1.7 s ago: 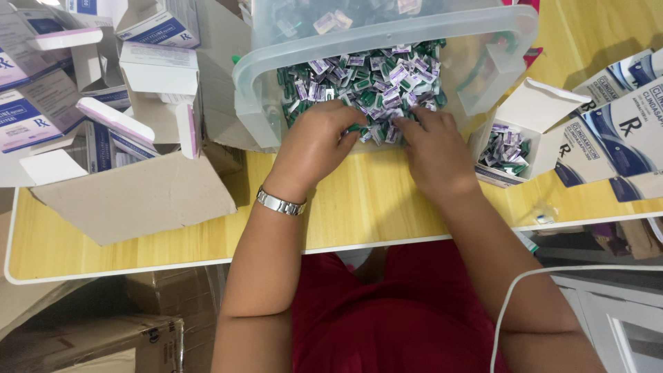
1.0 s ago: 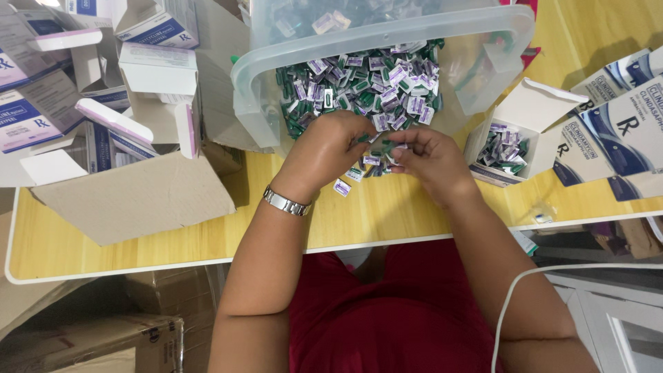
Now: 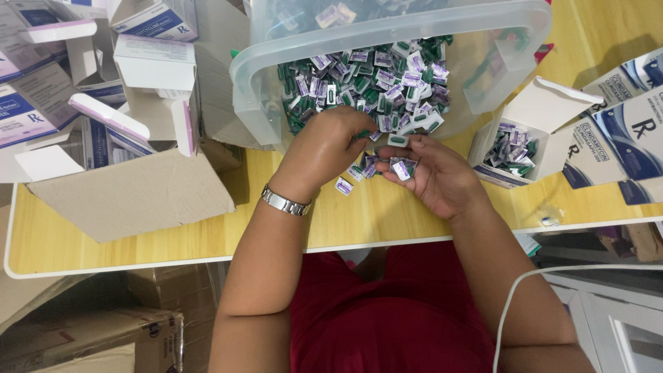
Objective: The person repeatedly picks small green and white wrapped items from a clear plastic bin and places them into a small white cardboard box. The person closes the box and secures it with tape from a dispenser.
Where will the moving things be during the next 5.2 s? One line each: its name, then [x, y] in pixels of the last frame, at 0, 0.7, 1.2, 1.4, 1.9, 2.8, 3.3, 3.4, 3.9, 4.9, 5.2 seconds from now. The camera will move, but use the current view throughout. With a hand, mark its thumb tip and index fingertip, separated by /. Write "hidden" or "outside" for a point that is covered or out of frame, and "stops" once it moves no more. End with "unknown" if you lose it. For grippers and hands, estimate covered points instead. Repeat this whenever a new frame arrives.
handful of green and white packets: [402, 167] [399, 172] [405, 170] [405, 168] [406, 169] [556, 146] hidden hidden hidden hidden hidden
handful of green and white packets: hidden hidden hidden hidden hidden [410, 157] [410, 157] [410, 157] [400, 156] [392, 160] [390, 165]
left hand: [367, 141]/[373, 131] [365, 142]/[373, 133] [369, 145]/[377, 135] [375, 149]/[390, 140] [371, 147]/[384, 138] [370, 143]/[380, 134] [372, 150]/[376, 123] [372, 154]/[374, 127] [373, 158]/[373, 140] stops
right hand: [418, 141]/[405, 143] [404, 176]/[392, 138] [413, 161]/[394, 136] [415, 160]/[395, 137] [426, 151]/[390, 139] [553, 151]/[585, 130] [526, 151]/[525, 131] [522, 147]/[525, 137] [407, 175]/[412, 143] [391, 168]/[392, 156] [394, 170]/[393, 158]

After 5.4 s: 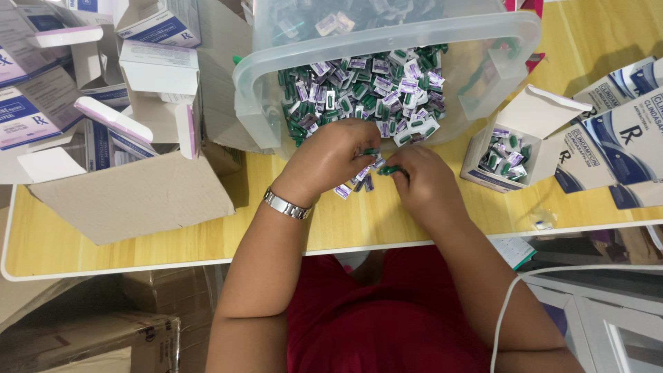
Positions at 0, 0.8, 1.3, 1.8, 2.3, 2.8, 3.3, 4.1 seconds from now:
handful of green and white packets: [390, 169] [408, 157] [404, 163] [418, 155] [442, 167] [421, 177] [424, 169] [430, 179]
left hand: [372, 160]/[373, 144] [389, 163]/[395, 135] [396, 176]/[404, 153] [389, 156]/[395, 147] [382, 166]/[391, 153] [382, 162]/[387, 154] stops
right hand: [395, 174]/[393, 165] [417, 152]/[405, 148] [420, 141]/[397, 143] [450, 134]/[416, 131] [422, 166]/[418, 156] [406, 187]/[410, 179] [449, 152]/[423, 144] [419, 173]/[422, 168]

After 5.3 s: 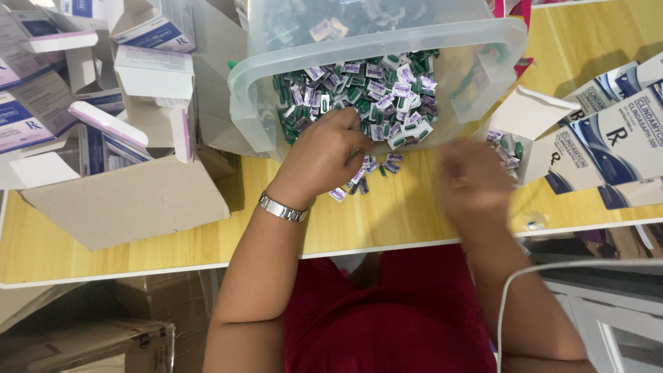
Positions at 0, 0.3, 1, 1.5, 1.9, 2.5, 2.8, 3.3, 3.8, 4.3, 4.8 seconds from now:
handful of green and white packets: [385, 165] [386, 169] [369, 173] [386, 183] [405, 180] [410, 173] [415, 174] [403, 180] [546, 138] hidden hidden
left hand: [357, 154]/[367, 151] [356, 166]/[364, 157] [353, 163]/[354, 161] [362, 168]/[364, 165] [381, 178]/[382, 169] [367, 169]/[371, 162] [371, 165]/[374, 160] [395, 173]/[406, 160] [378, 157]/[383, 151] [366, 146]/[370, 139] [362, 131]/[363, 127]
right hand: [446, 155]/[446, 149] [382, 182]/[389, 154] [369, 185]/[372, 161] [386, 191]/[383, 176] [394, 183]/[397, 174] [411, 167]/[413, 151] [427, 158]/[408, 147] [428, 158]/[402, 154] [557, 131]/[565, 113] [490, 150]/[495, 139] [362, 194]/[360, 175]

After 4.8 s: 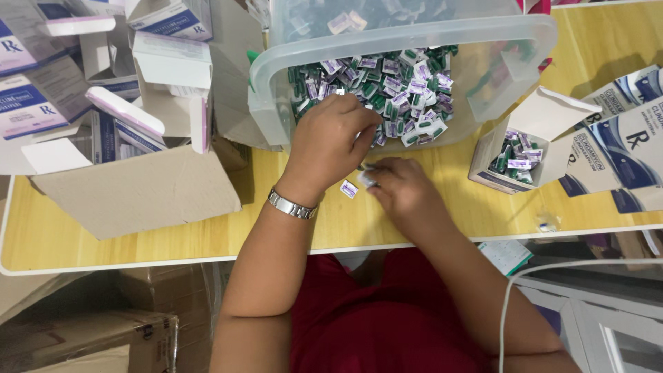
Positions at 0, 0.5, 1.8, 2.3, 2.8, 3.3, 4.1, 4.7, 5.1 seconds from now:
green and white packet: [368, 178] [407, 176] hidden hidden hidden hidden hidden hidden hidden
green and white packet: hidden [379, 181] [378, 181] [431, 169] [497, 136] hidden hidden hidden hidden
handful of green and white packets: hidden hidden hidden hidden hidden hidden [401, 147] [401, 168] [399, 173]
left hand: [373, 127]/[374, 123] [378, 151]/[387, 145] [372, 163]/[380, 160] [370, 155]/[377, 151] [362, 145]/[367, 142] [369, 139]/[370, 138] [370, 139]/[377, 136] [377, 151]/[396, 135] [389, 162]/[400, 149]
right hand: [370, 191]/[368, 172] [396, 181]/[399, 170] [396, 180]/[394, 175] [439, 173]/[441, 172] [501, 144]/[497, 134] [416, 148]/[391, 118] [416, 144]/[410, 137] [420, 154]/[409, 149] [422, 155]/[399, 148]

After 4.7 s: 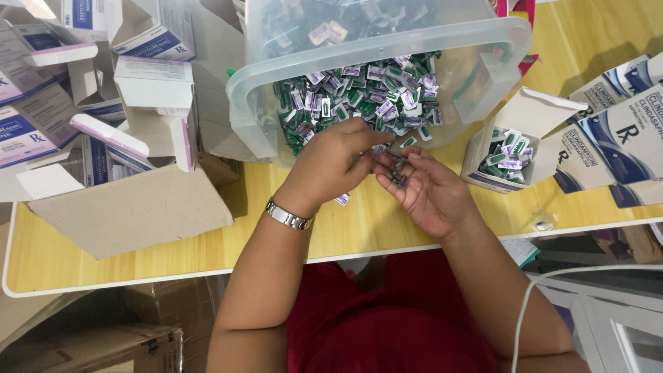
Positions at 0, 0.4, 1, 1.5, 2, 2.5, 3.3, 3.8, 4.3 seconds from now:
handful of green and white packets: [397, 171] [395, 176] [394, 176] [401, 176] [418, 183] [513, 148] hidden hidden hidden
few green and white packets: hidden hidden hidden hidden [388, 175] [388, 175] [387, 184] [378, 187] [401, 169]
green and white packet: hidden hidden hidden hidden hidden hidden [367, 171] [350, 172] [375, 176]
left hand: [370, 155]/[388, 139] [382, 166]/[393, 152] [375, 162]/[381, 149] [381, 165]/[387, 153] [382, 165]/[391, 151] [378, 161]/[383, 153] [351, 163]/[366, 162] [341, 168]/[345, 169] [370, 176]/[375, 174]
right hand: [415, 156]/[404, 151] [417, 157]/[394, 151] [405, 187]/[389, 153] [420, 164]/[393, 153] [439, 170]/[423, 158] [548, 127]/[527, 128] [390, 197]/[381, 173] [382, 195]/[376, 180] [404, 179]/[402, 169]

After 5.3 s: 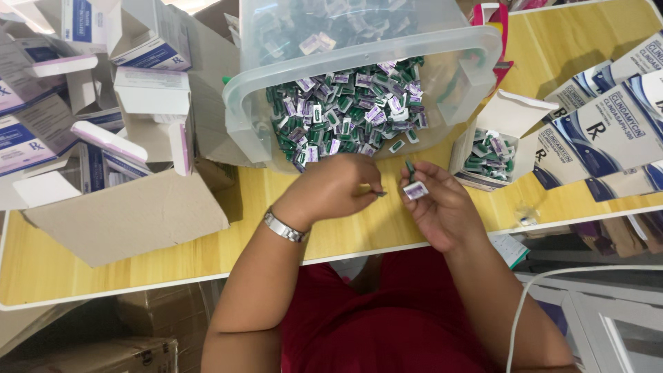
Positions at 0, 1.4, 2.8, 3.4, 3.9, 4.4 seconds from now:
small white cardboard box: [491, 153] [485, 150] [401, 189] stops
few green and white packets: [414, 184] [478, 170] hidden hidden hidden hidden
left hand: [372, 197]/[373, 192] [474, 160]/[479, 150] [398, 220]/[367, 166] [404, 221]/[371, 169] [403, 233]/[396, 196] [383, 212]/[381, 197]
right hand: [422, 176]/[419, 168] [470, 179]/[500, 153] [414, 202]/[443, 160] [450, 192]/[438, 172] [417, 195]/[422, 180] [416, 203]/[414, 193]

